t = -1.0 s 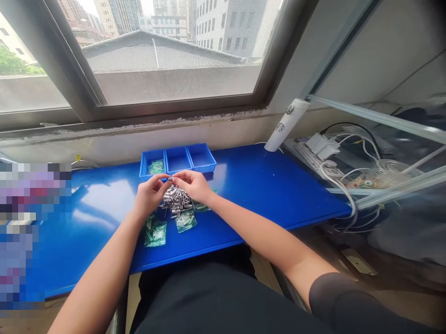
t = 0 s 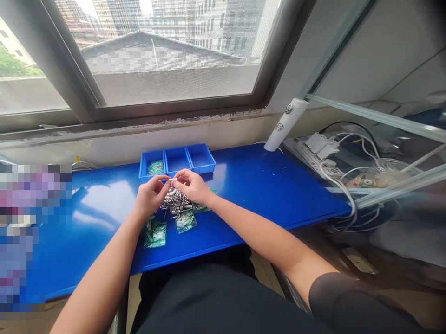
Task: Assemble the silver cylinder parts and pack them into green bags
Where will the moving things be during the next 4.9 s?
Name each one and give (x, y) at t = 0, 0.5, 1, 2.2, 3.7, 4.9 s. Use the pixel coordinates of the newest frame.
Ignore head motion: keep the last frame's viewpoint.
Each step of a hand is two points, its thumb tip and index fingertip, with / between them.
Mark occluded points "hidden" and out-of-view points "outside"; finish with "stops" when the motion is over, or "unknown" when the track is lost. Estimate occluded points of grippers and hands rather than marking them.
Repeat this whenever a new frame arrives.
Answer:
short silver cylinder: (171, 180) (171, 179) (172, 180) (178, 163) (181, 158) (181, 158)
right hand: (171, 183)/(174, 181) (171, 182)/(172, 180) (171, 183)/(171, 179) (179, 175)/(176, 169) (167, 199)/(163, 193) (175, 183)/(169, 183)

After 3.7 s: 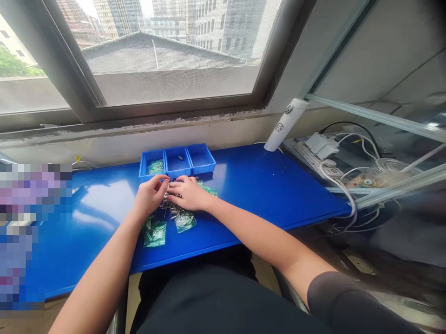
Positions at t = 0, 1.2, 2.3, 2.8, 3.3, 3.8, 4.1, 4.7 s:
right hand: (166, 198)/(162, 192) (174, 182)/(168, 182) (175, 179)/(172, 179) (175, 179)/(171, 179) (174, 179)/(171, 179) (174, 180)/(172, 178) (174, 180)/(172, 179) (173, 184)/(169, 184)

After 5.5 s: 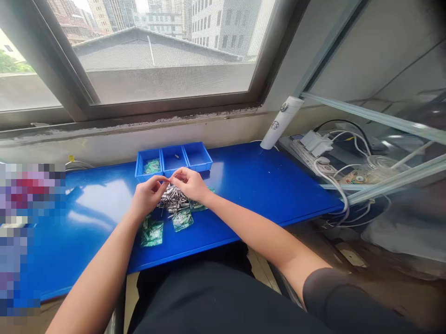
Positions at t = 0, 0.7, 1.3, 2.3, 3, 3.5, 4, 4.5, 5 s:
thin silver pin: (169, 181) (170, 180) (197, 159) hidden hidden hidden hidden hidden hidden
small green plastic bag: hidden hidden (191, 188) (191, 188) (191, 188) (191, 188) (191, 187) (172, 182) (172, 182)
right hand: (170, 180)/(172, 181) (171, 176)/(175, 185) (195, 159)/(191, 166) (193, 160)/(190, 164) (194, 193)/(192, 184) (191, 188)/(193, 186) (190, 186)/(194, 185) (172, 175)/(179, 176) (174, 178)/(175, 177)

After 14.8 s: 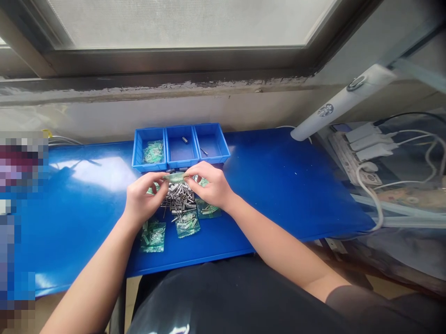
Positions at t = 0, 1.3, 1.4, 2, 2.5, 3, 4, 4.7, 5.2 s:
small green plastic bag: (176, 177) (176, 179) (175, 179) (176, 177) (173, 176) (175, 171) (173, 172) (138, 146) (152, 158)
left hand: (167, 182)/(169, 178) (163, 181)/(167, 176) (161, 181)/(166, 176) (163, 182)/(165, 180) (165, 182)/(166, 175) (167, 182)/(167, 176) (162, 179)/(165, 176) (134, 163)/(133, 157) (129, 151)/(131, 151)
right hand: (186, 180)/(182, 182) (184, 183)/(178, 183) (183, 183)/(178, 183) (184, 181)/(180, 180) (184, 176)/(182, 175) (183, 175)/(188, 168) (182, 176)/(181, 173) (184, 176)/(180, 174) (188, 185)/(181, 184)

